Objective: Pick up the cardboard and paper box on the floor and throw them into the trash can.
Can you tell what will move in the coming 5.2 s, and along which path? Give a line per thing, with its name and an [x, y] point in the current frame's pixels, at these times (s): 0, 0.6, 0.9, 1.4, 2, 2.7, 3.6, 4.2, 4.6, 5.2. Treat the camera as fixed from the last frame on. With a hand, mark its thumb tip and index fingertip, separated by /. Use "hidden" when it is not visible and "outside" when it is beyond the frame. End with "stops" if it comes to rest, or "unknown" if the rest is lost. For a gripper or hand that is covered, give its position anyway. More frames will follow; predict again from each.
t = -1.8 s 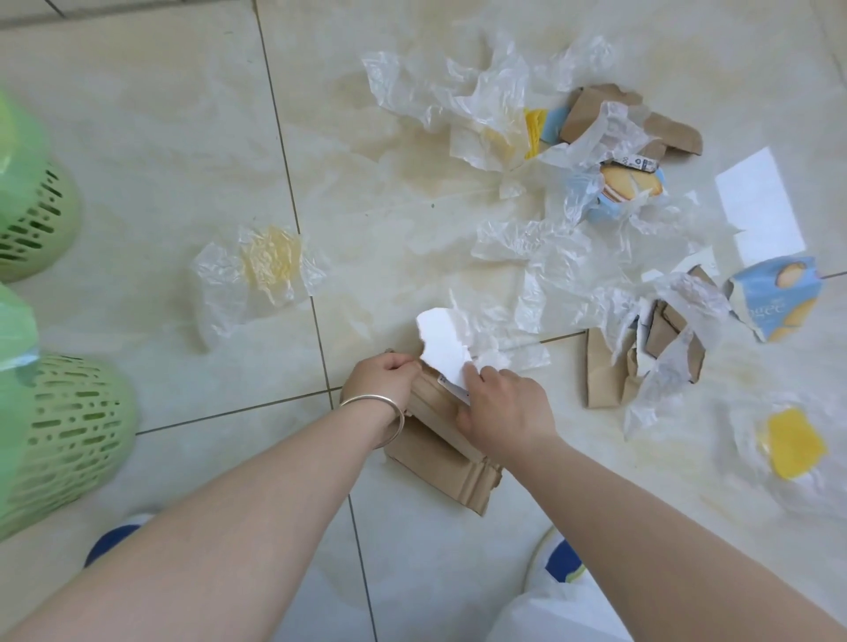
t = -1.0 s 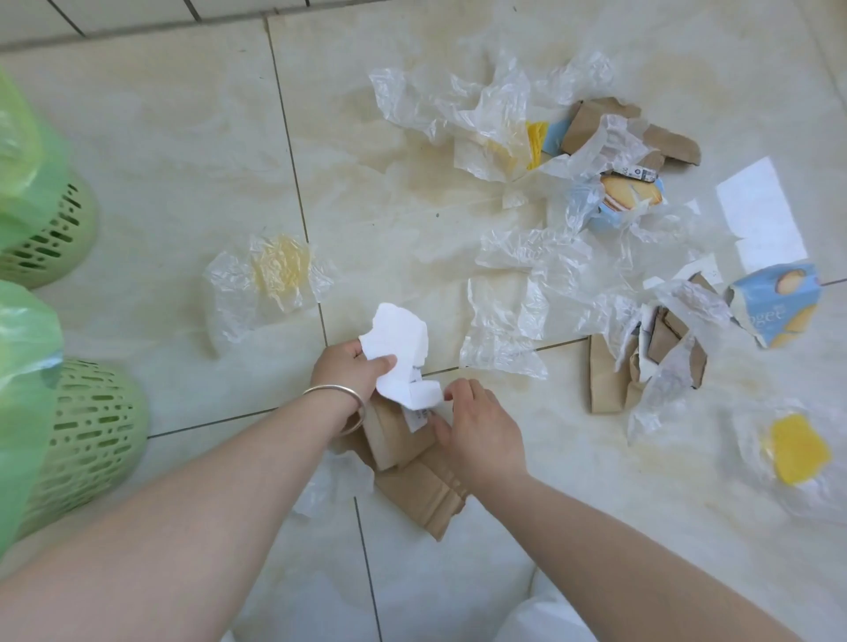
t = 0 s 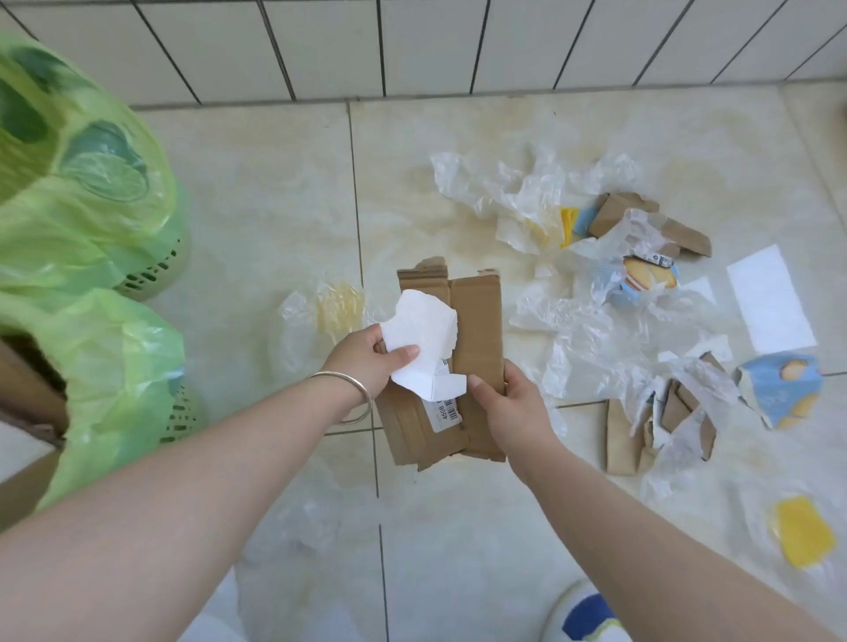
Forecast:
flattened cardboard with white paper: [443, 367] hidden outside outside outside outside hidden hidden hidden hidden
corrugated cardboard scraps with white piece: [648, 426] [648, 426] [648, 426] [648, 426] [648, 426] [648, 426] [648, 426] [648, 426] [649, 410] [643, 409]
clear plastic scrap: [678, 457] [678, 457] [678, 457] [678, 457] [678, 457] [678, 457] [678, 457] [678, 457] [678, 457] [639, 456]
left hand: [414, 343]/[408, 330] outside outside outside [39, 458]/[48, 412] [306, 393]/[320, 372] [613, 465]/[608, 458] [606, 419]/[631, 421] [630, 417]/[607, 392] [620, 383]/[623, 389]
right hand: [469, 376]/[466, 370] outside outside [14, 413]/[34, 397] [80, 389]/[91, 400] [305, 377]/[339, 394] [659, 467]/[634, 454] [726, 429]/[731, 429] [677, 404]/[694, 437] [662, 420]/[662, 432]

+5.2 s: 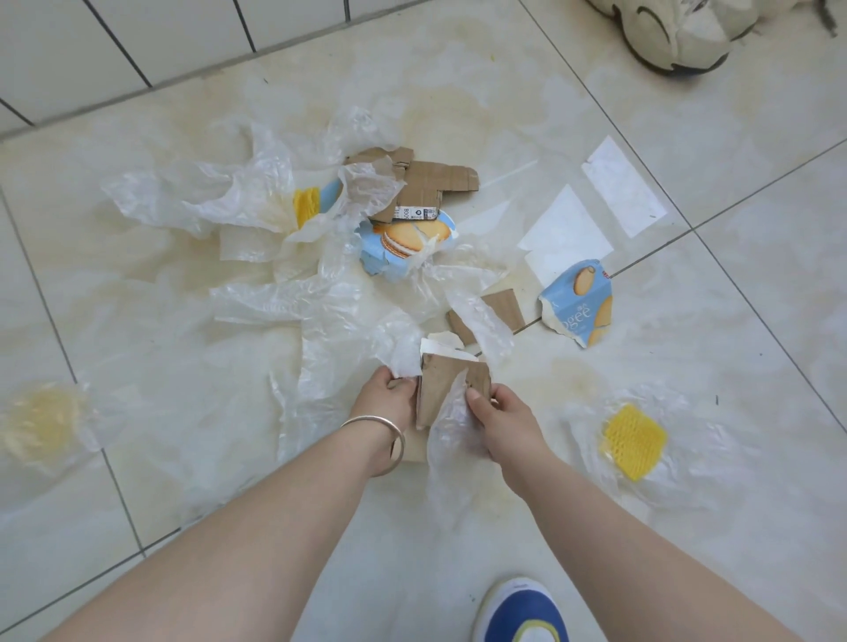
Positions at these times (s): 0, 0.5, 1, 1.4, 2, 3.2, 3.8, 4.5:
corrugated cardboard scraps with white piece: [441, 390] [412, 402] [392, 382] [393, 358] [399, 356] [389, 361] [387, 339] hidden
small cardboard rectangle: [487, 315] [487, 315] [487, 315] [487, 315] [462, 324] [491, 306] [446, 270] hidden
left hand: [412, 371]/[416, 377] [417, 384]/[417, 387] [379, 358]/[379, 358] [380, 339]/[382, 338] [380, 337]/[385, 330] [377, 336]/[380, 332] [382, 322]/[390, 318] unknown
right hand: [468, 391]/[470, 406] [436, 390]/[439, 395] [464, 388]/[461, 398] [525, 334]/[521, 305] [510, 324]/[495, 300] [495, 315]/[513, 318] [455, 280]/[455, 256] unknown

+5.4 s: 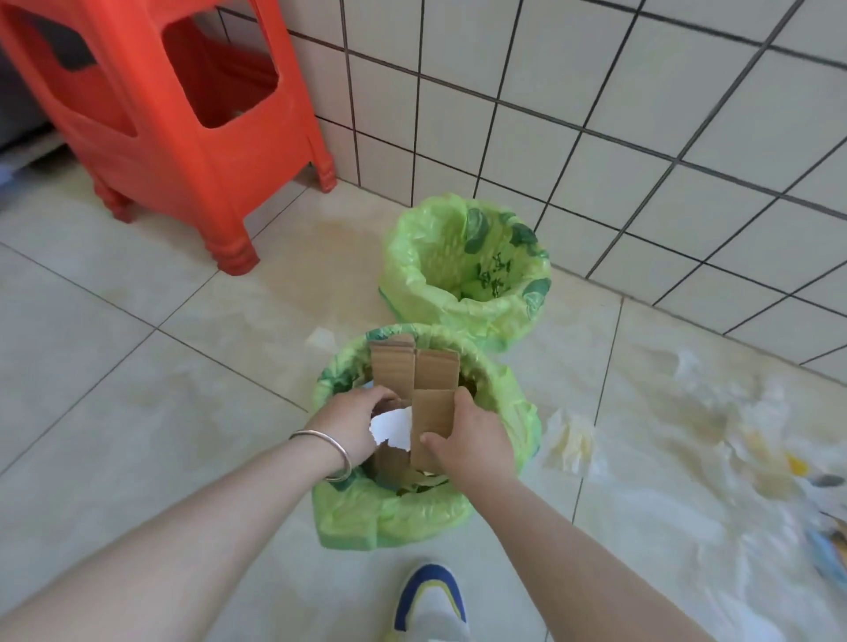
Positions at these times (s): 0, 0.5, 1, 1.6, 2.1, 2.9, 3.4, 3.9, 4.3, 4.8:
corrugated cardboard scraps with white piece: [393, 443] [410, 464] hidden hidden hidden hidden hidden hidden hidden hidden
small cardboard rectangle: [434, 426] [436, 446] hidden hidden hidden hidden hidden hidden hidden hidden
torn cardboard pieces with label: outside outside outside outside outside [837, 524] [830, 565] outside outside outside
left hand: [371, 431]/[400, 395] [405, 401]/[421, 383] outside outside outside [802, 504]/[797, 469] [783, 533]/[782, 513] [809, 548]/[805, 508] [825, 547]/[827, 527] outside
right hand: [431, 428]/[451, 409] [450, 438]/[452, 413] outside outside outside [840, 549]/outside outside outside outside outside

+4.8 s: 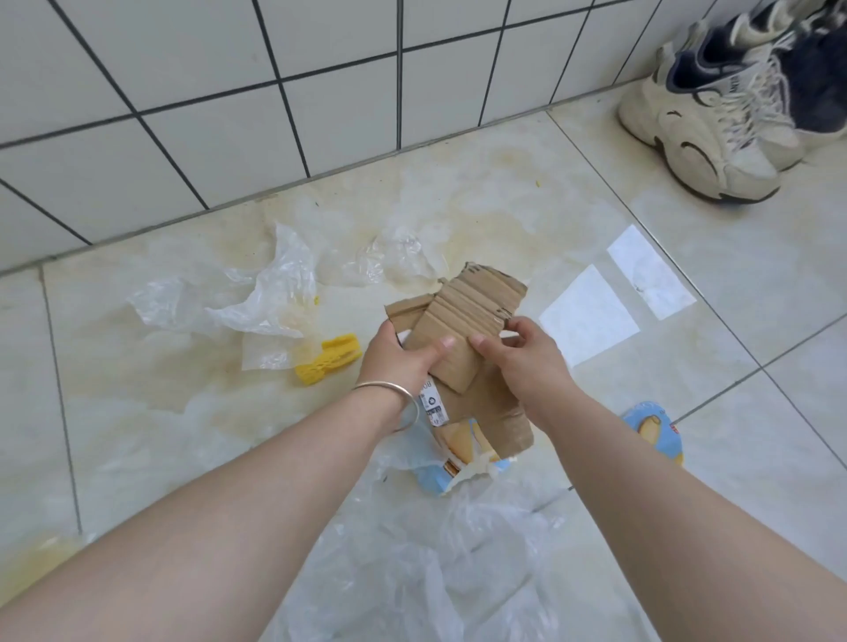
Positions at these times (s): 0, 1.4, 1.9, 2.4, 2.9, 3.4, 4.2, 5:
torn cardboard pieces with label: [466, 347] [464, 396] [612, 466] [584, 452] [565, 351] outside hidden outside
blue box piece with sandwich biscuit picture: [461, 457] [578, 422] [740, 465] [680, 436] [697, 354] hidden hidden outside
left hand: [455, 335]/[427, 327] [451, 385]/[440, 366] [618, 449]/[598, 425] [587, 433]/[568, 424] [560, 337]/[553, 319] outside unknown
right hand: [472, 327]/[482, 324] [562, 427]/[558, 427] [701, 461]/[693, 464] [655, 453]/[640, 442] [658, 353]/[670, 321] outside unknown

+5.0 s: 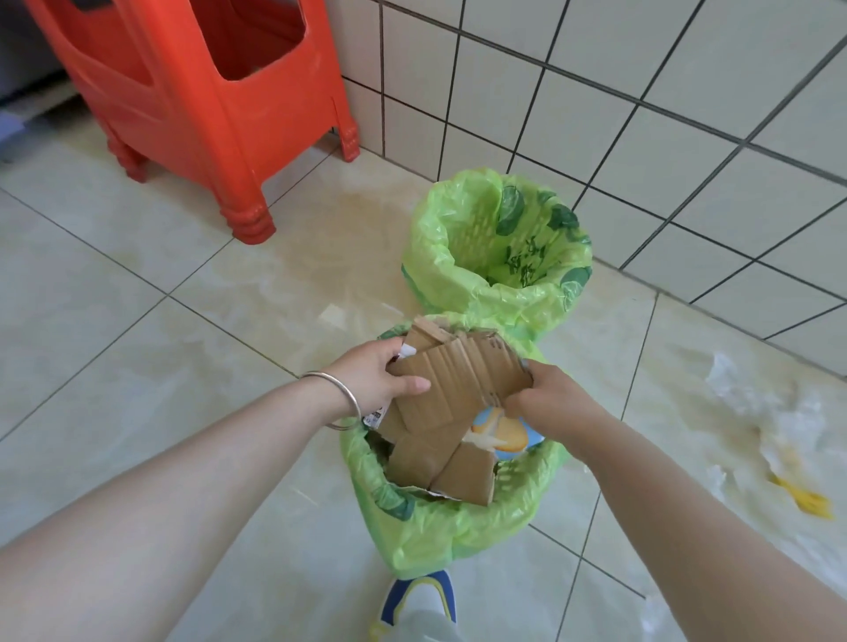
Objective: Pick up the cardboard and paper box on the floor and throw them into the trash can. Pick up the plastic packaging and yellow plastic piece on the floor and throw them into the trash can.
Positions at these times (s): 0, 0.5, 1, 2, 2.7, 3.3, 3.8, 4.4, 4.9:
torn cardboard pieces with label: [443, 397] [438, 440] [422, 456] [418, 401] stops
blue box piece with sandwich biscuit picture: [503, 426] [470, 381] [443, 393] [432, 427] stops
clear wrapper with pale yellow patch: [595, 444] [595, 444] [595, 444] [595, 444] [595, 444] [627, 470] [713, 483] [733, 515] [797, 424]
crumpled clear plastic film: hidden hidden hidden [730, 522] [730, 522] [730, 522] [730, 522] [750, 522] [804, 417]
left hand: [430, 382]/[424, 360] [409, 433]/[410, 366] [413, 452]/[446, 364] [768, 601]/[774, 553] [617, 461]/[592, 412] [619, 475]/[606, 455] [712, 485]/[688, 479] [718, 527]/[722, 525] [781, 436]/[796, 405]
right hand: [512, 405]/[496, 370] [484, 430]/[487, 394] [458, 428]/[460, 392] [826, 622]/[786, 598] [705, 527]/[703, 506] [636, 491]/[626, 464] [770, 547]/[801, 543] [726, 531]/[736, 524] [783, 454]/[785, 415]

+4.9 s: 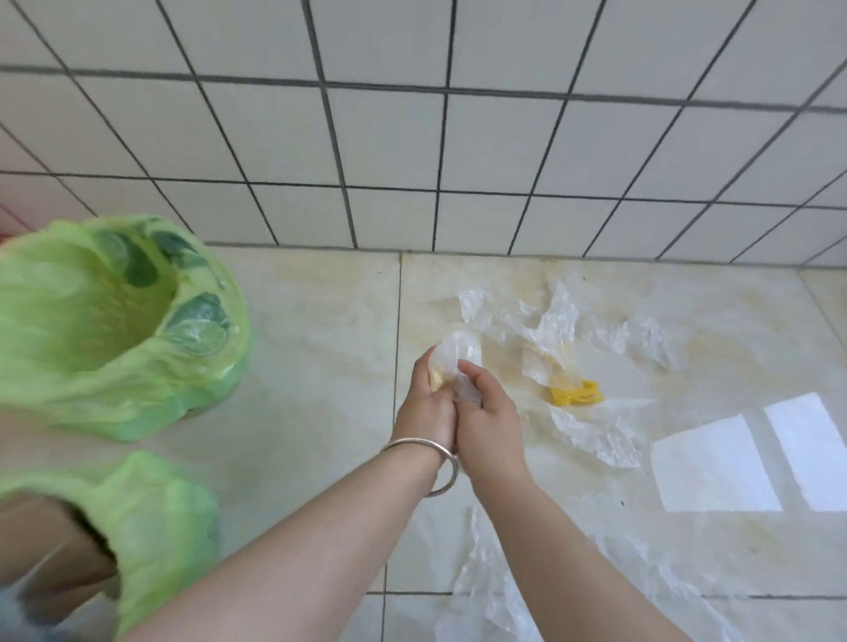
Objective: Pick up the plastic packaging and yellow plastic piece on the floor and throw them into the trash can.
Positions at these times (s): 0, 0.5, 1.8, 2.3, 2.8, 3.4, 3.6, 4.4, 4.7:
clear wrapper with pale yellow patch: [443, 373] [69, 215] hidden hidden hidden hidden hidden hidden hidden
crumpled clear plastic film: [459, 357] [84, 186] hidden hidden hidden hidden hidden hidden hidden
left hand: [456, 385]/[458, 345] [56, 194]/[113, 200] unknown
right hand: [463, 403]/[448, 361] [72, 284]/[73, 194] [178, 279]/[172, 252] [645, 584]/[617, 525] outside outside outside outside outside/[746, 635]

